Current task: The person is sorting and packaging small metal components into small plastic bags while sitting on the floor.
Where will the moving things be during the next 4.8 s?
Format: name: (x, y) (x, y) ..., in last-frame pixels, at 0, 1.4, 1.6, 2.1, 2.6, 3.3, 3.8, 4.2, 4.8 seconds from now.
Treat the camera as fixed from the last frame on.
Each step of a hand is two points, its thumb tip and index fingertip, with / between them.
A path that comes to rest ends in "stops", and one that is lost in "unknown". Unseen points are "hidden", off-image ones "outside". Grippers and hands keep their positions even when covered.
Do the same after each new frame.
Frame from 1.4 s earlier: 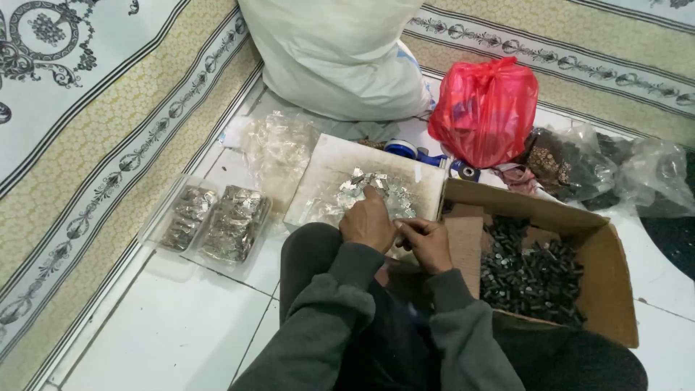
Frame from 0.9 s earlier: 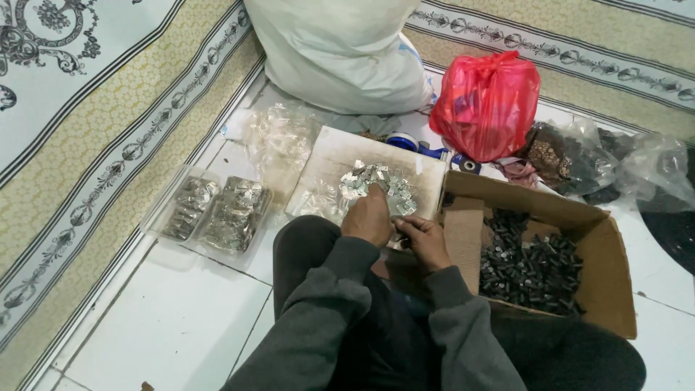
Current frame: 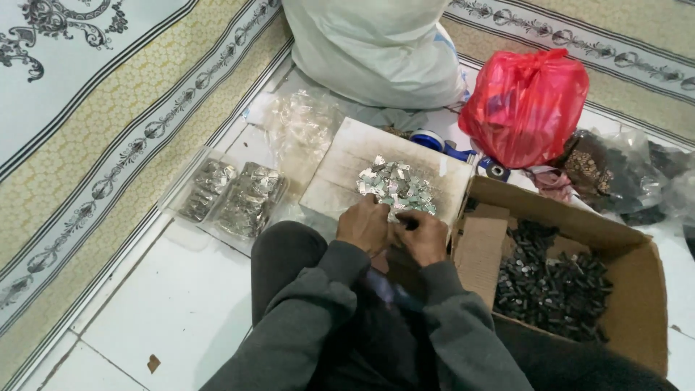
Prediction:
small clear plastic bag: (324, 223) (336, 195) stops
bunch of small flat silver metal pieces: (396, 187) (398, 186) (402, 188) (406, 187) (398, 173) (395, 167) (394, 165) (393, 167) (389, 178)
left hand: (384, 224)/(383, 218) (382, 189)/(388, 163) (380, 189)/(387, 181) (386, 192)/(391, 166) (392, 189)/(396, 163) (397, 190)/(397, 164) (398, 189)/(398, 161) (398, 190)/(400, 162) (386, 181)/(394, 167)
right hand: (397, 226)/(398, 216) (427, 154)/(420, 172) (432, 147)/(424, 155) (436, 147)/(431, 162) (434, 130)/(428, 147) (422, 156)/(414, 159) (420, 160)/(412, 152) (422, 162)/(407, 157) (401, 174)/(403, 170)

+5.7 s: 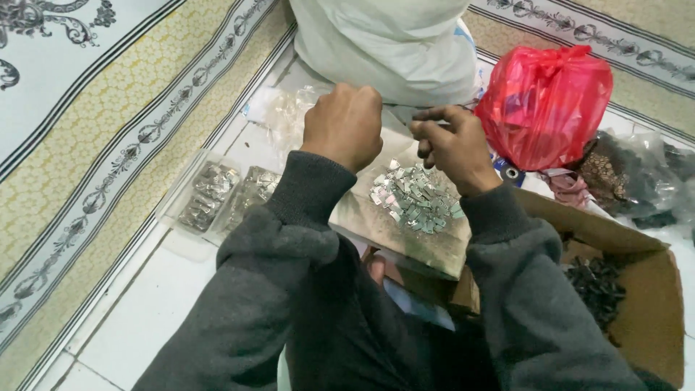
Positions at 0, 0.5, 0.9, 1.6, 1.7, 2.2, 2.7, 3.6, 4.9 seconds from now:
small clear plastic bag: (378, 175) (398, 153) (405, 154) (407, 163) (408, 162) (413, 162) (410, 149) (416, 152) (404, 152)
bunch of small flat silver metal pieces: (415, 198) (405, 191) (396, 198) (404, 204) (407, 204) (410, 202) stops
left hand: (360, 119)/(367, 128) (368, 137)/(389, 134) (380, 135)/(398, 125) (390, 143)/(403, 130) (390, 143)/(403, 131) (394, 145)/(407, 127) (398, 149)/(414, 127) (404, 159)/(412, 133) (388, 144)/(398, 120)
right hand: (416, 127)/(417, 118) (384, 208)/(435, 168) (393, 185)/(403, 184) (433, 159)/(429, 165) (438, 161)/(433, 166) (446, 151)/(443, 172) (494, 109)/(482, 128) (465, 96)/(451, 103) (432, 131)/(431, 111)

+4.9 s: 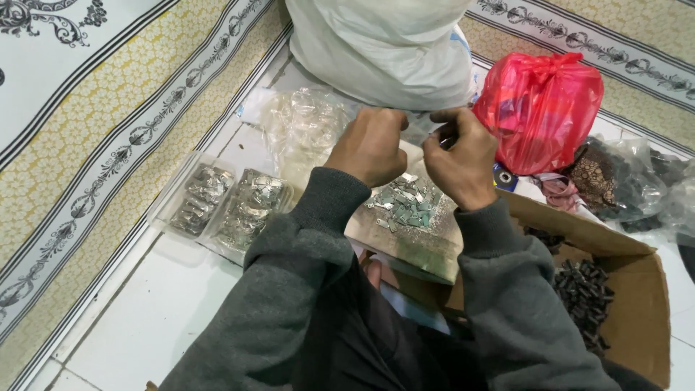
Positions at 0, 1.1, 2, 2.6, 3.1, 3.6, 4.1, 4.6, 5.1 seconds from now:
small clear plastic bag: (407, 159) (389, 154) (407, 161) (418, 166) (420, 165) (422, 166) (419, 165) (416, 164) (414, 163)
left hand: (391, 150)/(401, 126) (365, 141)/(386, 123) (383, 154)/(404, 132) (394, 164)/(413, 142) (402, 169)/(418, 143) (409, 178)/(417, 159) (409, 178)/(417, 160) (410, 178)/(416, 162) (392, 160)/(404, 145)
right hand: (435, 138)/(434, 117) (393, 178)/(400, 183) (443, 161)/(433, 169) (459, 169)/(443, 178) (512, 87)/(490, 116) (460, 118)/(457, 122) (464, 140)/(452, 135) (462, 145)/(453, 128) (455, 144)/(465, 115)

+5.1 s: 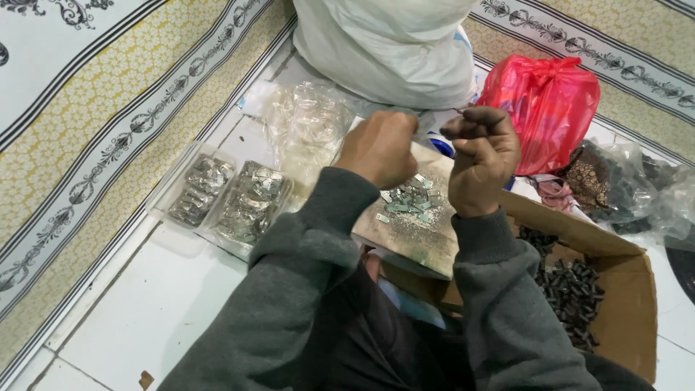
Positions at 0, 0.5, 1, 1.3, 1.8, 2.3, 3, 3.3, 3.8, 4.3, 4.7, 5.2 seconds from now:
small clear plastic bag: (418, 159) (382, 140) (391, 144) (397, 148) (404, 155) (407, 153) (416, 157) (416, 158) (416, 154) (418, 153) (417, 151) (351, 153)
bunch of small flat silver metal pieces: (410, 200) (389, 192) (396, 193) (397, 190) (395, 200) (396, 197) (407, 200) stops
left hand: (397, 156)/(408, 141) (361, 128)/(377, 116) (372, 132)/(383, 121) (379, 138)/(388, 124) (384, 144)/(396, 130) (385, 144)/(399, 127) (395, 155)/(411, 135) (398, 161)/(415, 137) (418, 165)/(421, 137) (412, 164)/(415, 141) (405, 159)/(412, 137) (343, 120)/(352, 96)
right hand: (459, 141)/(470, 113) (369, 181)/(386, 165) (389, 199)/(391, 185) (375, 219)/(408, 164) (387, 186)/(396, 187) (421, 156)/(419, 178) (454, 159)/(452, 174) (495, 115)/(495, 137) (463, 103)/(463, 121) (483, 115)/(457, 123) (494, 106)/(441, 108) (449, 165)/(454, 167)

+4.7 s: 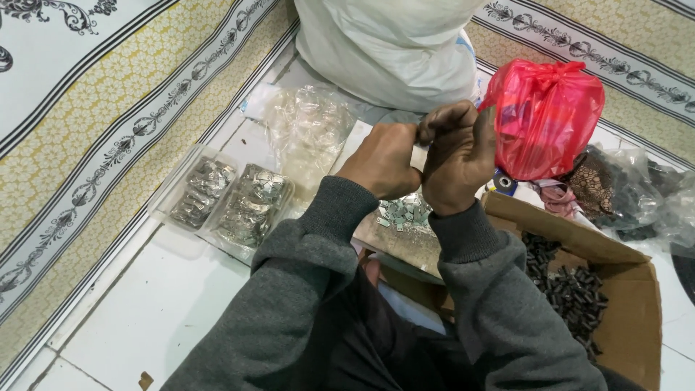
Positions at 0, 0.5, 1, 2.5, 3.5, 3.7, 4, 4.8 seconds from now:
small clear plastic bag: (418, 160) (351, 161) (392, 156) (412, 166) stops
bunch of small flat silver metal pieces: (405, 213) (405, 213) (391, 192) (406, 206) stops
left hand: (406, 168)/(414, 145) (343, 128)/(353, 103) (383, 144)/(388, 123) (408, 158)/(407, 140) (400, 169)/(412, 142) (403, 171)/(416, 142) (408, 176)/(418, 150) (406, 176)/(414, 160)
right hand: (496, 116)/(442, 118) (451, 172)/(456, 174) (364, 214)/(403, 166) (439, 158)/(431, 172) (503, 93)/(499, 131) (490, 82)/(477, 121) (455, 104)/(452, 133) (467, 98)/(439, 135)

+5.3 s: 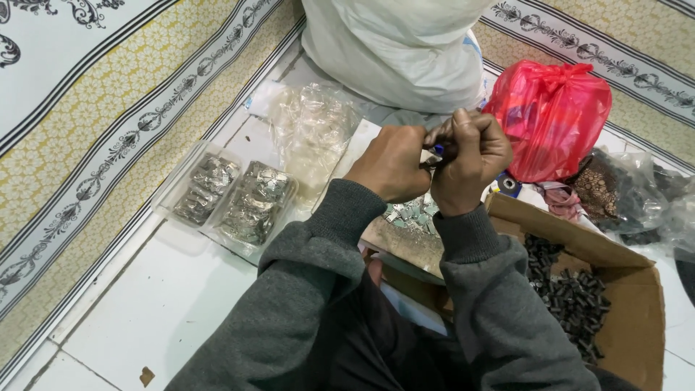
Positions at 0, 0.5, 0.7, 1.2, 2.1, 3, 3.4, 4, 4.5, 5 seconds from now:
small clear plastic bag: (426, 164) (427, 163) (421, 161) (343, 147) (406, 162) (411, 163) (413, 164) (419, 168) (422, 166) (423, 171)
bunch of small flat silver metal pieces: (413, 213) (413, 213) (413, 213) (407, 199) (396, 199) (399, 201) (398, 202) (410, 204) stops
left hand: (418, 171)/(418, 158) (413, 175)/(421, 155) (407, 163)/(413, 138) (321, 126)/(336, 103) (393, 157)/(404, 137) (397, 157)/(408, 136) (397, 158)/(409, 138) (403, 164)/(414, 142) (416, 176)/(423, 142) (419, 182)/(423, 152)
right hand: (458, 111)/(453, 138) (499, 133)/(457, 127) (536, 132)/(478, 93) (423, 212)/(447, 187) (387, 191)/(397, 182) (412, 170)/(411, 183) (411, 171)/(410, 180) (460, 155)/(442, 175) (516, 79)/(489, 107) (495, 102)/(456, 135)

